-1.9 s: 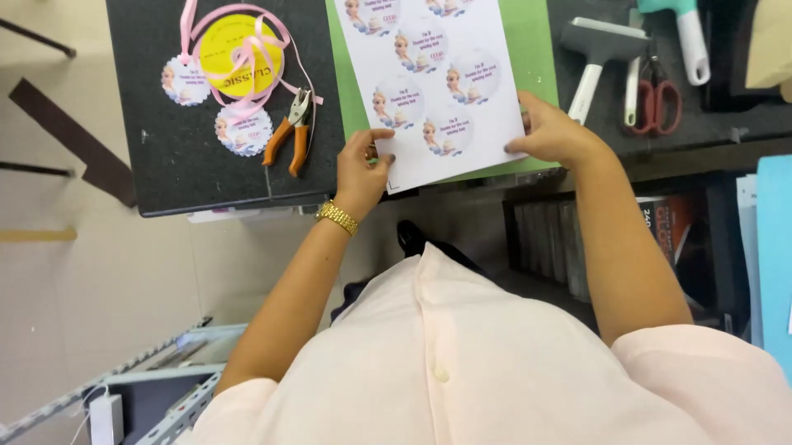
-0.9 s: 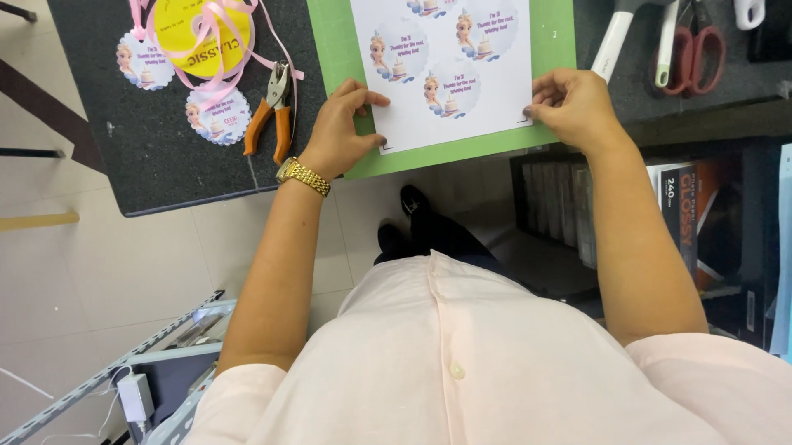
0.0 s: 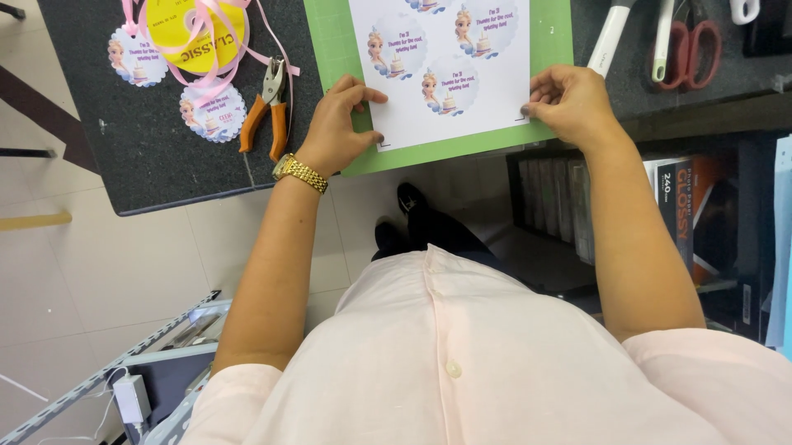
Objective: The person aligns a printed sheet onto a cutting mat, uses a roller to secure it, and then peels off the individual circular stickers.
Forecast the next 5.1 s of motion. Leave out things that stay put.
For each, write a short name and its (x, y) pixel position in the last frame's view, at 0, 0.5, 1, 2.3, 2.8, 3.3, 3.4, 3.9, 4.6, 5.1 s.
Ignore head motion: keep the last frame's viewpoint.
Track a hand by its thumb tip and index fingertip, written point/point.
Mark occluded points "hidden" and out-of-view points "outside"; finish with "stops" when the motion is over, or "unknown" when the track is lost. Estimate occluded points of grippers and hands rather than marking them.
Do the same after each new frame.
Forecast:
printed sticker sheet: (445, 52) (445, 51) (432, 20) (432, 12) stops
gray roller with white handle: (619, 11) (619, 11) (619, 11) (497, 40) outside (380, 65) (401, 137) outside outside outside
left hand: (382, 138)/(384, 102) (382, 139)/(384, 103) (377, 142)/(381, 107) (408, 138)/(391, 107) (406, 137)/(380, 101) (352, 107)/(328, 65) (352, 103)/(335, 63) (407, 132)/(389, 84) (407, 136)/(390, 88) (401, 119)/(376, 93)
right hand: (523, 111)/(528, 95) (525, 112)/(528, 95) (524, 112)/(538, 86) (518, 88)/(510, 41) outside (404, 100)/(408, 71) (436, 176)/(427, 129) (510, 25)/(512, 18) (605, 34)/outside outside

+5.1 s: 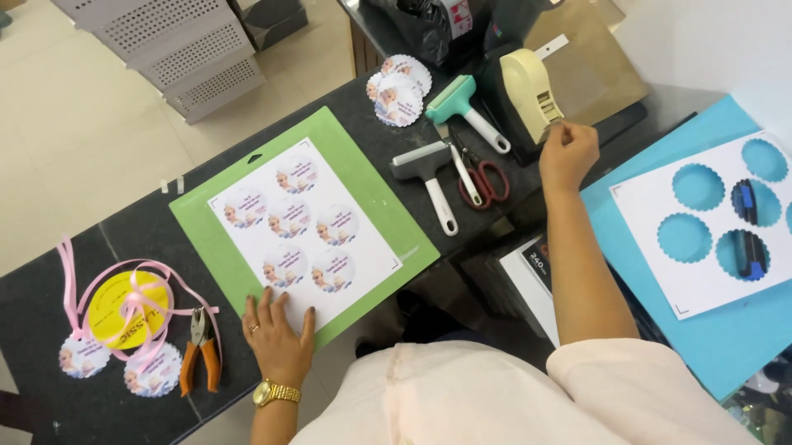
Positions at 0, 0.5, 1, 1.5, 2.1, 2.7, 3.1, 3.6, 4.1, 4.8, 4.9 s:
right hand: (561, 127)/(554, 132) (550, 105)/(561, 120) (555, 130)/(557, 127) (369, 184)/(371, 181) (352, 191)/(363, 189) (541, 118)/(542, 115) (560, 97)/(561, 118) (558, 123)/(559, 123) (392, 164)/(389, 168) (249, 263)/(252, 262) (249, 262)/(252, 262)

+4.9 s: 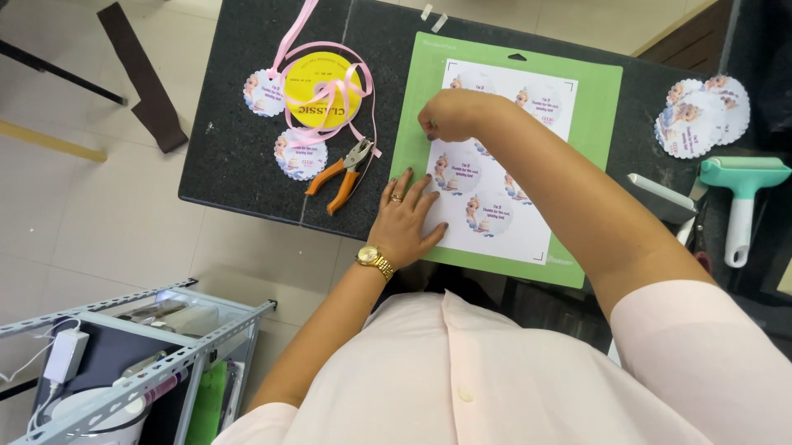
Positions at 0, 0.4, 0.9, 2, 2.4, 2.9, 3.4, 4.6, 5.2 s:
gray roller with white handle: (661, 200) (661, 200) (661, 200) (661, 200) (654, 205) (465, 115) (485, 254) (654, 202) (649, 205)
yellow spool of pink ribbon: (322, 90) (322, 90) (322, 90) (322, 90) (322, 90) (322, 90) (322, 90) (329, 78) (314, 74)
left hand: (445, 224)/(436, 196) (445, 224)/(436, 196) (446, 224)/(437, 195) (445, 223)/(436, 195) (425, 213)/(422, 186) (419, 227)/(412, 196) (404, 214)/(413, 194) (373, 108)/(360, 50) (348, 75)/(314, 27)
right hand: (435, 136)/(435, 138) (431, 141)/(436, 123) (440, 137)/(443, 140) (474, 142)/(486, 140) (632, 232)/(673, 204) (486, 137)/(486, 129) (503, 295)/(495, 248) (636, 235)/(660, 203) (517, 225)/(539, 188)

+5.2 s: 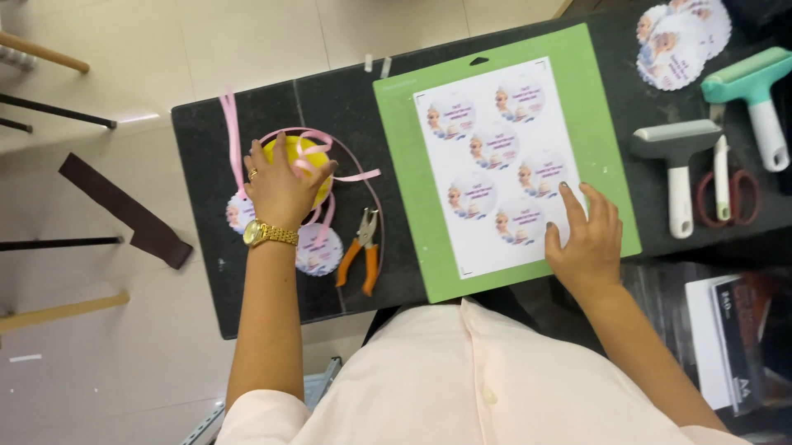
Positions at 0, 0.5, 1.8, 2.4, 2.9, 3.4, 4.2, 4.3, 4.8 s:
stack of scalloped round tags: (681, 42) (681, 42) (681, 42) (674, 46) (671, 52) (673, 40) (626, 23) (621, 21) (309, 261)
left hand: (334, 165)/(282, 134) (305, 181)/(280, 153) (461, 285)/(473, 241) (520, 239)/(511, 201) (514, 214)/(483, 172) (506, 218)/(488, 183) (344, 251)/(284, 243) (346, 249)/(286, 239) (300, 293)/(271, 267)
right hand: (555, 229)/(563, 188) (518, 274)/(533, 238) (588, 259)/(605, 228) (658, 78)/outside (665, 82)/(679, 6) (660, 68)/outside unknown

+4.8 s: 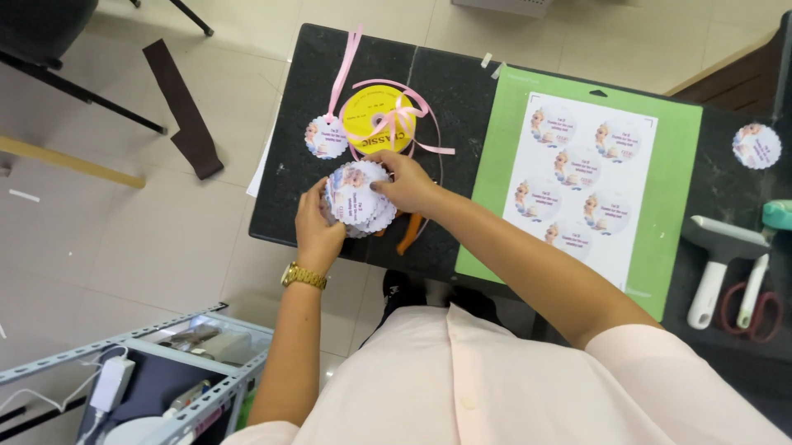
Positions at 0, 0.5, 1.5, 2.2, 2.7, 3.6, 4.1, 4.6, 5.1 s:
yellow spool of pink ribbon: (379, 120) (383, 118) (409, 113) (734, 218) outside outside outside hidden hidden
orange-handled hole punch: (410, 231) (407, 213) (671, 171) (675, 231) (677, 270) stops
loose pink ribbon strip: (436, 127) (436, 127) (436, 127) (436, 127) (436, 127) (436, 127) outside hidden hidden
left hand: (342, 219)/(329, 184) (380, 178)/(391, 116) (437, 123)/(408, 74) (773, 216)/(765, 193) outside (425, 160)/(419, 144) (398, 172)/(390, 158) (400, 212)/(369, 170) (384, 228)/(337, 184)
right hand: (373, 186)/(368, 157) (382, 255)/(381, 211) (641, 197)/(677, 173) (722, 241)/outside outside outside outside unknown

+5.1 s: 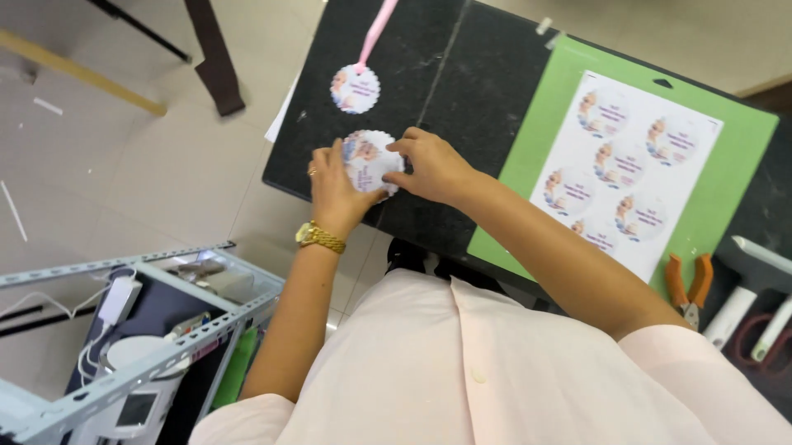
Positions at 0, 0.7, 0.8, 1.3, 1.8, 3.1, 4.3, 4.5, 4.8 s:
stack of scalloped round tags: (371, 163) (364, 163) (361, 164) (352, 156) (349, 152) (349, 152) (349, 152) (349, 152) (362, 158)
scalloped round tag: hidden hidden hidden (394, 159) (433, 114) (434, 89) hidden hidden hidden
scalloped round tag: hidden hidden hidden hidden (396, 160) (405, 139) (433, 89) (433, 83) hidden
scalloped round tag: hidden hidden hidden hidden hidden hidden (395, 148) (414, 126) (440, 94)
left hand: (386, 196)/(343, 141) (375, 194)/(356, 148) (377, 193)/(355, 147) (373, 168)/(375, 140) (373, 174)/(369, 146) (388, 160)/(377, 129) (379, 174)/(365, 146) (381, 171)/(366, 140) (387, 204)/(352, 133)
right hand: (393, 173)/(393, 147) (376, 184)/(380, 153) (377, 184)/(382, 155) (389, 190)/(405, 135) (425, 146)/(439, 93) (409, 151)/(421, 112) (419, 127)/(425, 100) (422, 134)/(426, 97) (450, 94)/(459, 66)

